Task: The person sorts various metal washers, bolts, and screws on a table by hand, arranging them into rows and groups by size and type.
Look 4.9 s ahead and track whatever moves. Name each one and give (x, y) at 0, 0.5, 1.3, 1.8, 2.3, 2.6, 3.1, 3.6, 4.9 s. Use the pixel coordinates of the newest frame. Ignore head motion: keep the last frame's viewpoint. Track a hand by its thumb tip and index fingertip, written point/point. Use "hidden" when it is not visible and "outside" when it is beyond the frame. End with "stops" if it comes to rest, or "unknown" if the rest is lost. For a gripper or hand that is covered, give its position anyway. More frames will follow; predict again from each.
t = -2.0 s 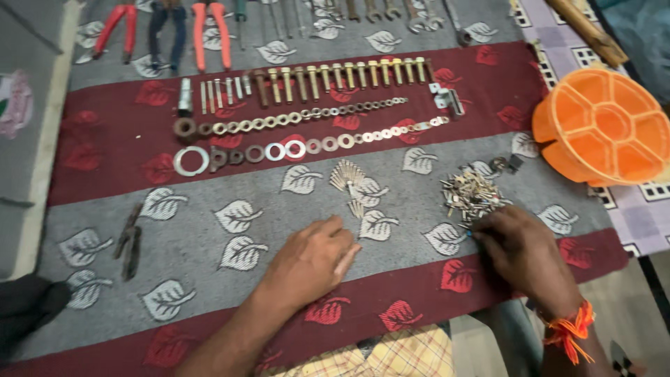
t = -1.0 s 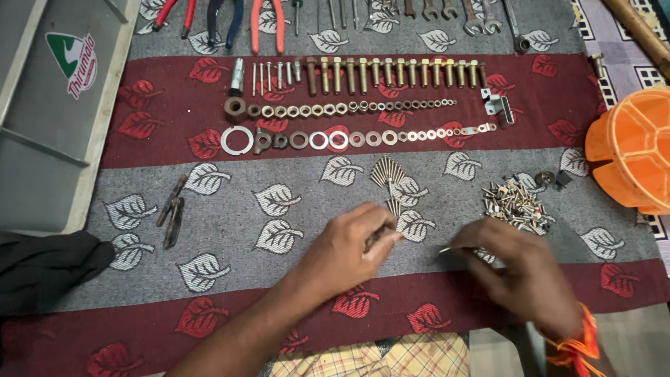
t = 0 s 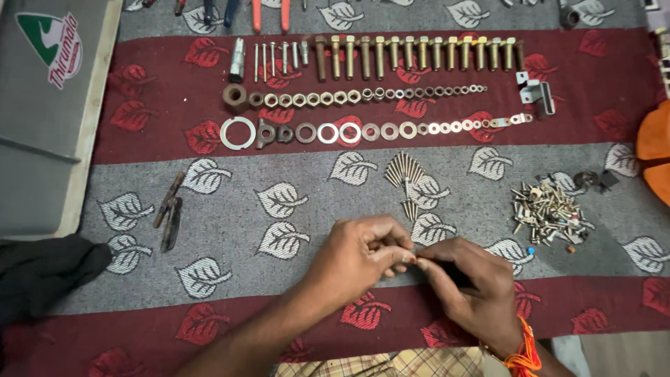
small metal screw: (414, 259) (403, 247) (387, 228) (388, 231) (395, 225) stops
left hand: (407, 252)/(408, 250) (400, 227)/(396, 218) (391, 248)/(386, 217) (393, 245)/(384, 222) (397, 241)/(388, 219) (399, 241)/(388, 219) (400, 240)/(389, 218) (402, 240)/(390, 220) (382, 237)/(387, 216)
right hand: (425, 263)/(427, 255) (428, 269)/(430, 258) (472, 252)/(475, 253) (471, 247)/(474, 242) (460, 249)/(463, 243) (458, 250)/(461, 244) (456, 252)/(459, 246) (455, 253)/(458, 245) (404, 278)/(398, 240)

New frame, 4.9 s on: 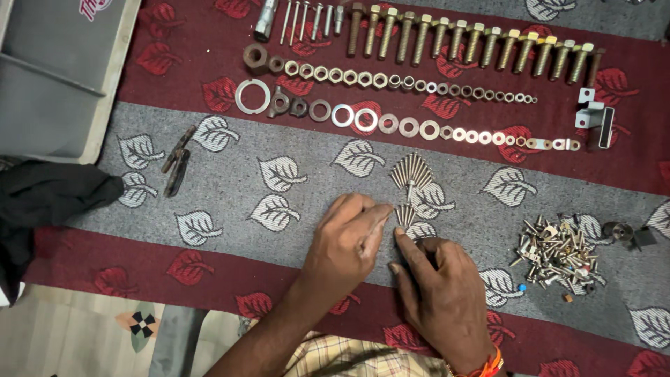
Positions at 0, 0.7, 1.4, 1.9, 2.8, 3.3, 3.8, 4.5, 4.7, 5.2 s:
small metal screw: (398, 217) (399, 215) (401, 215) (404, 216) (411, 211) stops
left hand: (381, 223)/(390, 205) (381, 226)/(390, 205) (384, 226)/(394, 205) (386, 224)/(396, 205) (386, 223)/(398, 204) (387, 224)/(395, 211) (387, 226)/(393, 219) stops
right hand: (395, 268)/(398, 230) (394, 267)/(400, 228) (396, 268)/(401, 230) (398, 267)/(401, 230) (401, 266)/(406, 233) (446, 265)/(447, 258) (618, 267)/(625, 251) (611, 284)/(626, 272) (574, 273)/(587, 245) (605, 286)/(602, 268)

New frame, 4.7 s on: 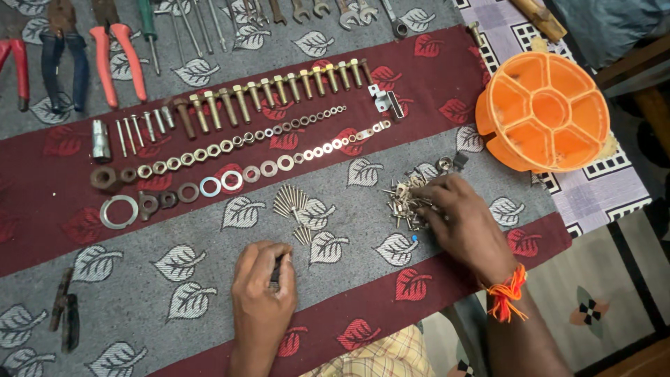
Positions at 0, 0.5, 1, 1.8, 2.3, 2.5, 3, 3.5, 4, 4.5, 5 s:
small metal screw: hidden (428, 205) (371, 257) (327, 303) (330, 295) (331, 293) (328, 241) (318, 236) stops
left hand: (285, 259)/(285, 248) (285, 261)/(284, 252) (326, 285)/(321, 272) (322, 299)/(324, 285) (326, 298)/(325, 270) (328, 300)/(325, 269) (325, 292)/(322, 270) (321, 280)/(318, 249) stops
right hand: (421, 212)/(414, 190) (444, 209)/(434, 199) (387, 250)/(384, 248) (340, 303)/(332, 288) (339, 291)/(333, 285) (340, 291)/(333, 284) (336, 238)/(331, 231) (328, 230)/(322, 224) (331, 230)/(323, 222) (326, 232)/(322, 223) (325, 230)/(321, 222)

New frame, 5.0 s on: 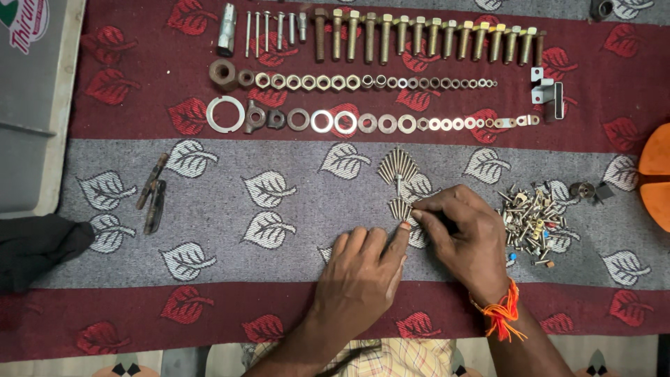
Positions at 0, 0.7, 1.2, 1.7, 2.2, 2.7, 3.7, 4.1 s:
small metal screw: hidden hidden hidden hidden hidden hidden (533, 215) (501, 201)
left hand: (399, 263)/(404, 226) (399, 264)/(403, 225) (398, 261)/(404, 225) (399, 263)/(408, 230) (398, 260)/(404, 226) (396, 260)/(404, 228) (395, 265)/(399, 244) (395, 266)/(397, 248)
right hand: (420, 214)/(420, 204) (420, 214)/(419, 204) (419, 213)/(419, 204) (420, 212)/(420, 203) (419, 212)/(420, 203) (419, 213)/(418, 204) (544, 225)/(544, 215) (511, 228)/(508, 212)

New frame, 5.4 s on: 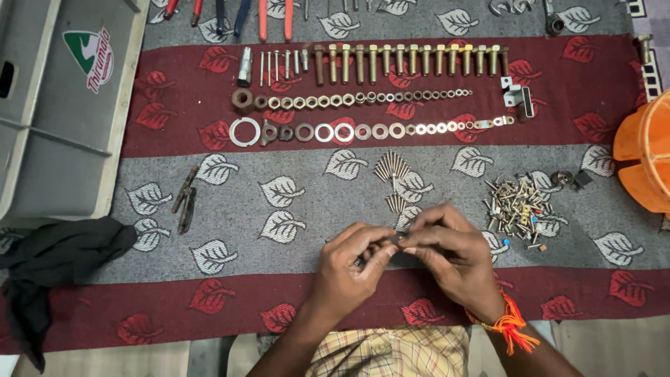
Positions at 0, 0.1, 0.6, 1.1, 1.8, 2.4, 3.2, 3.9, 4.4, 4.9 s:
small metal screw: (399, 238) (397, 242) (392, 242) (388, 228) (388, 218) (391, 216) (391, 211) stops
left hand: (389, 248)/(391, 234) (388, 249)/(390, 235) (381, 245)/(387, 234) (381, 227)/(382, 219) (376, 220)/(381, 208) (376, 226)/(380, 211) (379, 225)/(382, 204) stops
right hand: (411, 248)/(405, 239) (412, 248)/(406, 242) (407, 251)/(404, 244) (400, 241)/(400, 231) (397, 231)/(400, 223) (405, 249)/(399, 224) stops

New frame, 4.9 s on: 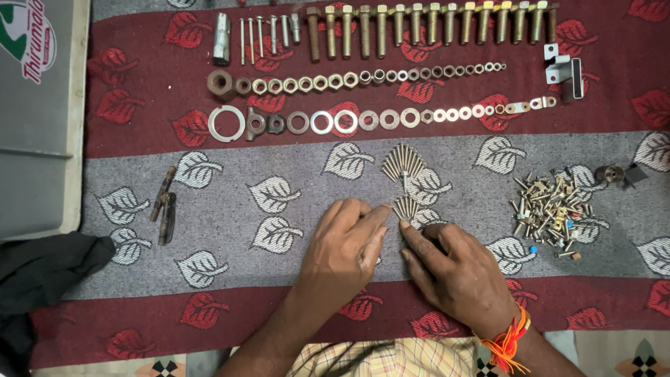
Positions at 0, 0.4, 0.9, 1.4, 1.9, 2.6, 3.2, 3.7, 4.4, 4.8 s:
left hand: (383, 231)/(387, 205) (383, 232)/(388, 205) (385, 233)/(388, 204) (385, 232)/(390, 203) (385, 229)/(390, 201) (382, 228)/(386, 204) (383, 229)/(384, 220) (384, 228)/(386, 219) (382, 226)/(383, 216) (382, 226)/(385, 213)
right hand: (408, 259)/(402, 225) (408, 258)/(402, 224) (408, 258)/(404, 224) (408, 256)/(404, 222) (408, 254)/(405, 221) (411, 255)/(419, 247) (602, 188)/(597, 173) (553, 201)/(557, 187) (566, 200)/(559, 184) (576, 196)/(571, 183)

